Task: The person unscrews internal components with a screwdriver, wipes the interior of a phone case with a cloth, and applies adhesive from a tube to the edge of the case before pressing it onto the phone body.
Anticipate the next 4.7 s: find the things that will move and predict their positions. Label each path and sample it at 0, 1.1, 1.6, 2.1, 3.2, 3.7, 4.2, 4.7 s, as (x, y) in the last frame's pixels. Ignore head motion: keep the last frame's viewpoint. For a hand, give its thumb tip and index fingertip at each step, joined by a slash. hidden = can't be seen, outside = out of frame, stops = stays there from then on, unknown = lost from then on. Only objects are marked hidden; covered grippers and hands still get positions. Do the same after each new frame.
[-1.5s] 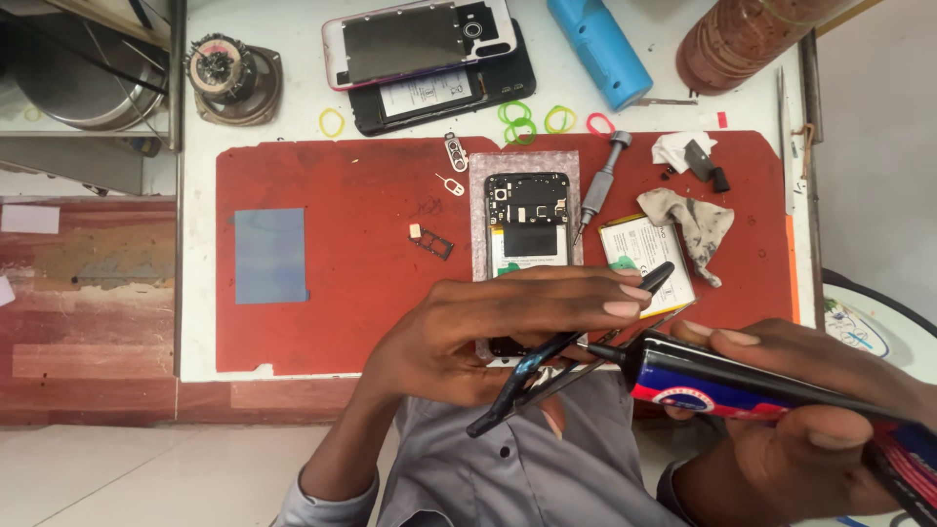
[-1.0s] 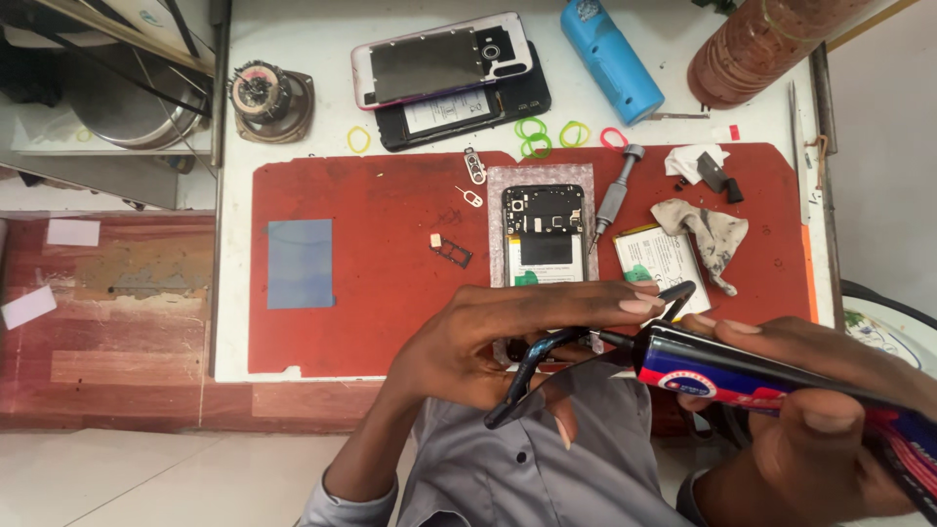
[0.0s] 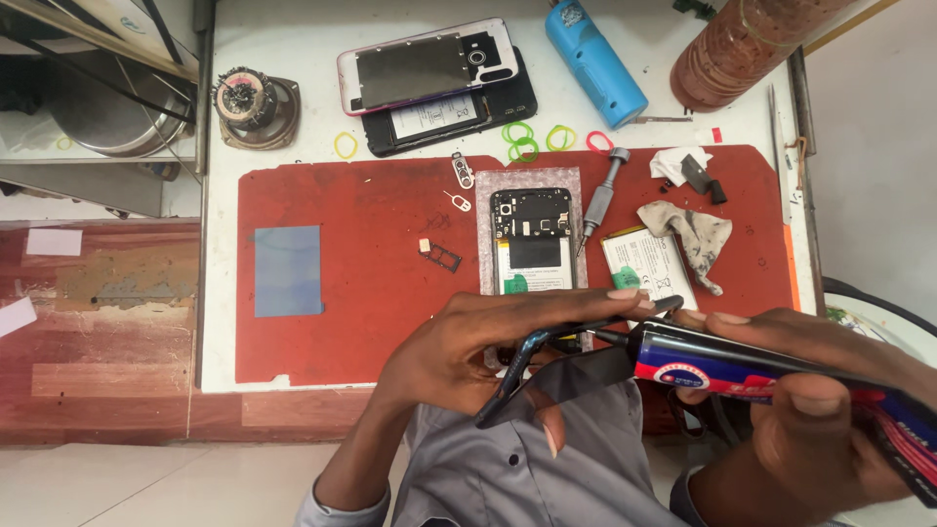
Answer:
blue Vivo phone back case: (571, 369) (565, 373) (564, 372) (564, 372) (561, 373) (558, 375) stops
left hand: (560, 438)/(606, 299) (553, 451)/(595, 307) (556, 444)/(596, 315) (554, 448)/(599, 317) (556, 438)/(594, 315) (557, 428)/(590, 310) (550, 447)/(587, 311) (550, 448)/(582, 311)
right hand: (809, 389)/(754, 335) (808, 393)/(755, 332) (811, 379)/(762, 319) (788, 351)/(748, 294) (815, 384)/(759, 326) (817, 377)/(765, 323) (829, 372)/(766, 327) (825, 385)/(768, 328)

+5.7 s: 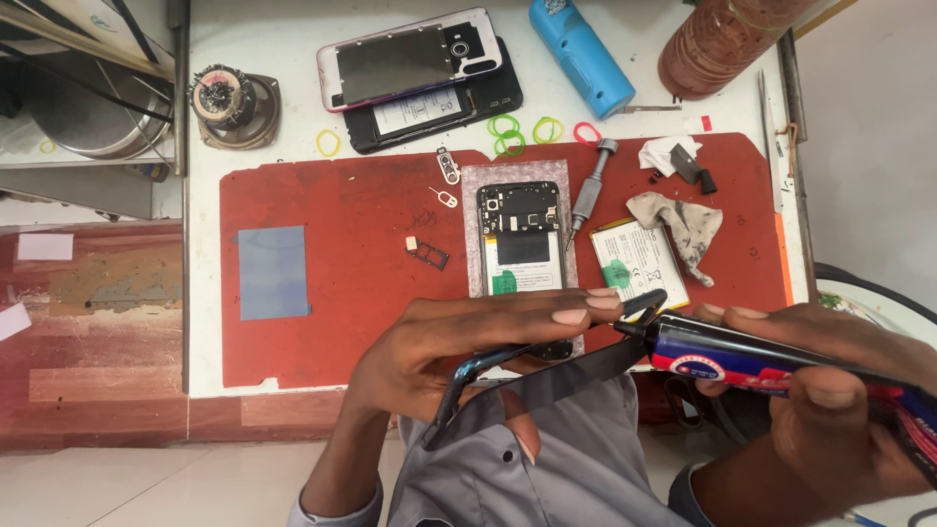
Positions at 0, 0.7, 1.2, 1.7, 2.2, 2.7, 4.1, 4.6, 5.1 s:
blue Vivo phone back case: (539, 381) (535, 382) (534, 385) (531, 388) (530, 387) (535, 391) (524, 387) (523, 384) (504, 385)
adhesive tube: (786, 370) (793, 365) (794, 370) (801, 365) (805, 367) (804, 373) (814, 357) (817, 367) (839, 377)
left hand: (532, 442)/(561, 324) (532, 433)/(563, 321) (530, 410)/(560, 324) (519, 443)/(559, 327) (507, 437)/(544, 330) (529, 421)/(562, 343) (499, 402)/(518, 353) (431, 373)/(509, 344) (468, 466)/(487, 331)
right hand: (826, 367)/(764, 320) (835, 362)/(770, 316) (830, 352)/(773, 310) (839, 359)/(780, 314) (846, 358)/(789, 325) (815, 324)/(761, 265) (844, 340)/(794, 313) (855, 363)/(795, 325) (891, 389)/(814, 336)

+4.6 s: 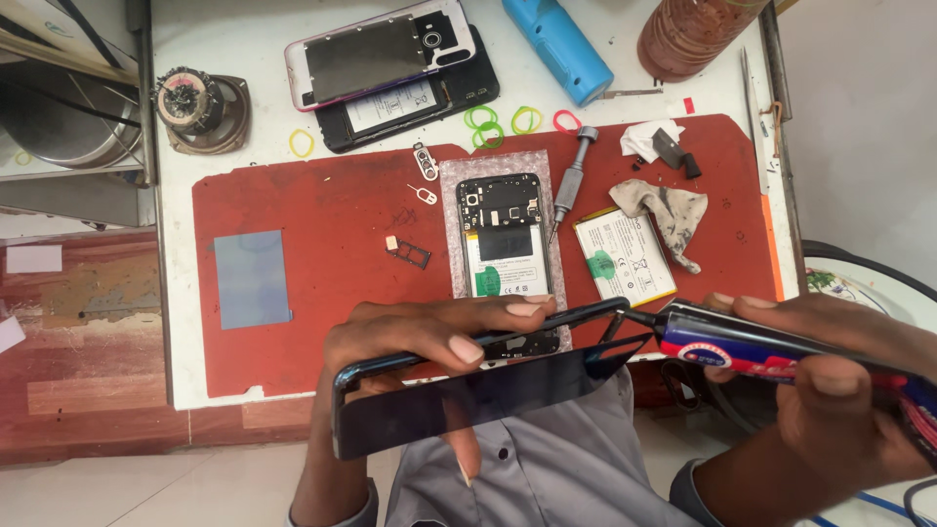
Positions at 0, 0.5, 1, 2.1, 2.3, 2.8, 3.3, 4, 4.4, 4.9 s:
blue Vivo phone back case: (486, 392) (474, 391) (472, 396) (451, 387) (441, 374) (437, 346) (436, 344) (437, 321) (439, 324) (431, 311)
adhesive tube: (795, 356) (820, 364) (800, 368) (800, 408) (790, 408) (775, 403) (760, 421) (760, 385) (755, 387) (746, 409)
left hand: (388, 387)/(473, 350) (442, 474)/(452, 337) (364, 391)/(439, 345) (349, 386)/(394, 336) (359, 382)/(384, 306) (346, 311)/(381, 267) (355, 308)/(380, 267) (375, 403)/(392, 247) (374, 421)/(393, 261) (350, 429)/(388, 250)
right hand: (831, 353)/(775, 312) (870, 376)/(796, 321) (830, 367)/(753, 295) (842, 423)/(775, 318) (806, 418)/(776, 345) (816, 428)/(797, 350) (811, 457)/(787, 374) (810, 415)/(798, 348) (753, 394)/(750, 310) (768, 442)/(744, 367)

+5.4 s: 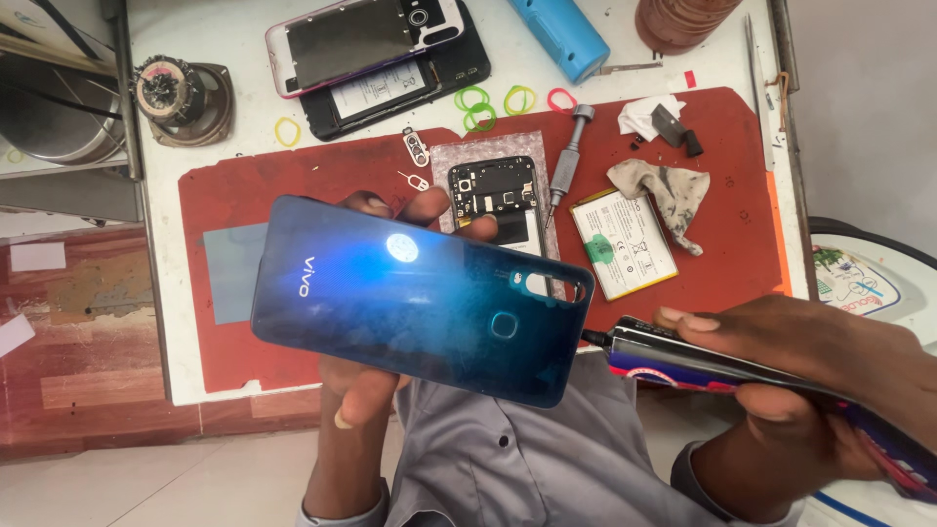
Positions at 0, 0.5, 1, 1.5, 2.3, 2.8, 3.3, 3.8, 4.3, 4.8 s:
blue Vivo phone back case: (422, 300) (418, 298) (418, 288) (418, 276) (417, 263) (417, 259) (411, 258) (426, 256) stops
adhesive tube: (757, 381) (753, 401) (749, 401) (747, 374) (741, 372) (734, 387) (733, 384) (739, 381) (747, 379) (750, 366)
left hand: (340, 420)/(382, 218) (336, 409)/(383, 209) (338, 404)/(385, 201) (337, 389)/(383, 183) (351, 369)/(386, 173) (351, 366)/(387, 174) (353, 366)/(381, 175) (380, 354)/(394, 177) (385, 373)/(391, 170) (379, 358)/(387, 168)
right hand: (741, 415)/(701, 298) (777, 453)/(695, 345) (757, 434)/(689, 350) (773, 421)/(696, 330) (744, 376)/(719, 262) (737, 429)/(668, 342) (738, 429)/(652, 337) (734, 415)/(662, 327) (755, 417)/(682, 325) (748, 390)/(731, 311)

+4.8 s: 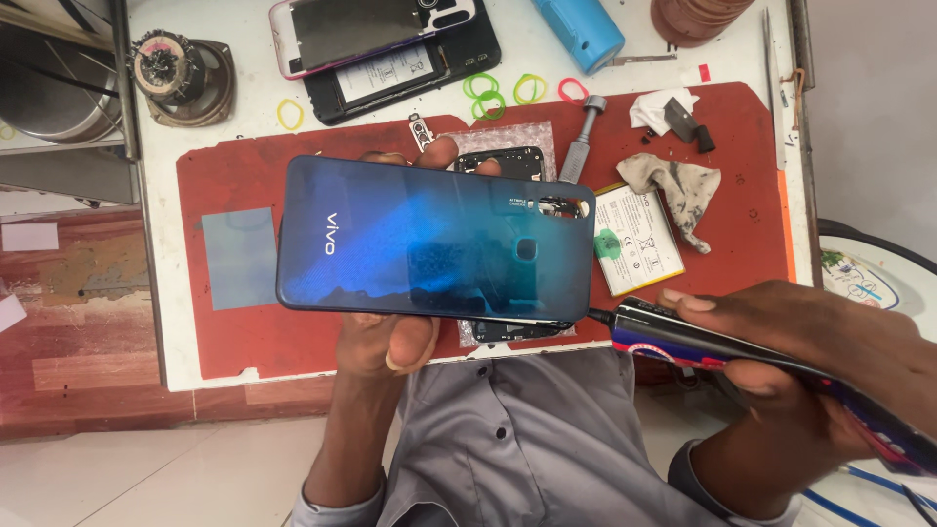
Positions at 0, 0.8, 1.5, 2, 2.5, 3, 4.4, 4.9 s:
blue Vivo phone back case: (436, 240) (474, 257) (482, 257) (475, 263) (473, 272) (471, 275) (480, 270) (489, 266)
adhesive tube: (758, 366) (734, 377) (746, 375) (758, 378) (759, 383) (765, 381) (725, 393) (724, 392)
left hand: (394, 348)/(401, 154) (472, 368)/(442, 173) (487, 370)/(450, 177) (481, 382)/(442, 181) (445, 409)/(467, 193) (464, 409)/(446, 201) (487, 399)/(451, 204) (477, 393)/(483, 190)
right hand: (757, 390)/(741, 311) (749, 437)/(690, 335) (720, 414)/(685, 321) (725, 393)/(684, 311) (771, 444)/(717, 334) (775, 428)/(738, 323) (675, 436)/(640, 321) (700, 436)/(669, 330)

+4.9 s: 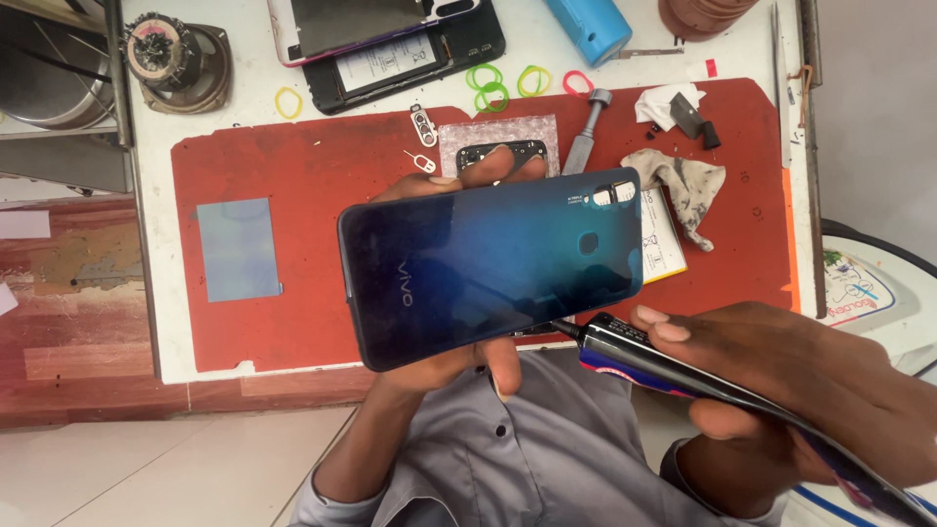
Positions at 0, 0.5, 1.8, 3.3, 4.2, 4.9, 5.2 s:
blue Vivo phone back case: (493, 265) (494, 267) (486, 253) (502, 249) (518, 251) (533, 236) (534, 236)
adhesive tube: (731, 397) (731, 394) (740, 387) (712, 377) (714, 376) (707, 371) (708, 378)
left hand: (480, 396)/(488, 186) (510, 396)/(463, 192) (526, 356)/(447, 185) (552, 348)/(462, 186) (560, 323)/(484, 185) (552, 286)/(499, 186) (549, 281)/(497, 186)
right hand: (705, 441)/(675, 333) (734, 448)/(689, 341) (752, 398)/(721, 290) (673, 393)/(670, 300) (667, 400)/(650, 300) (668, 393)/(661, 293) (701, 401)/(680, 312)

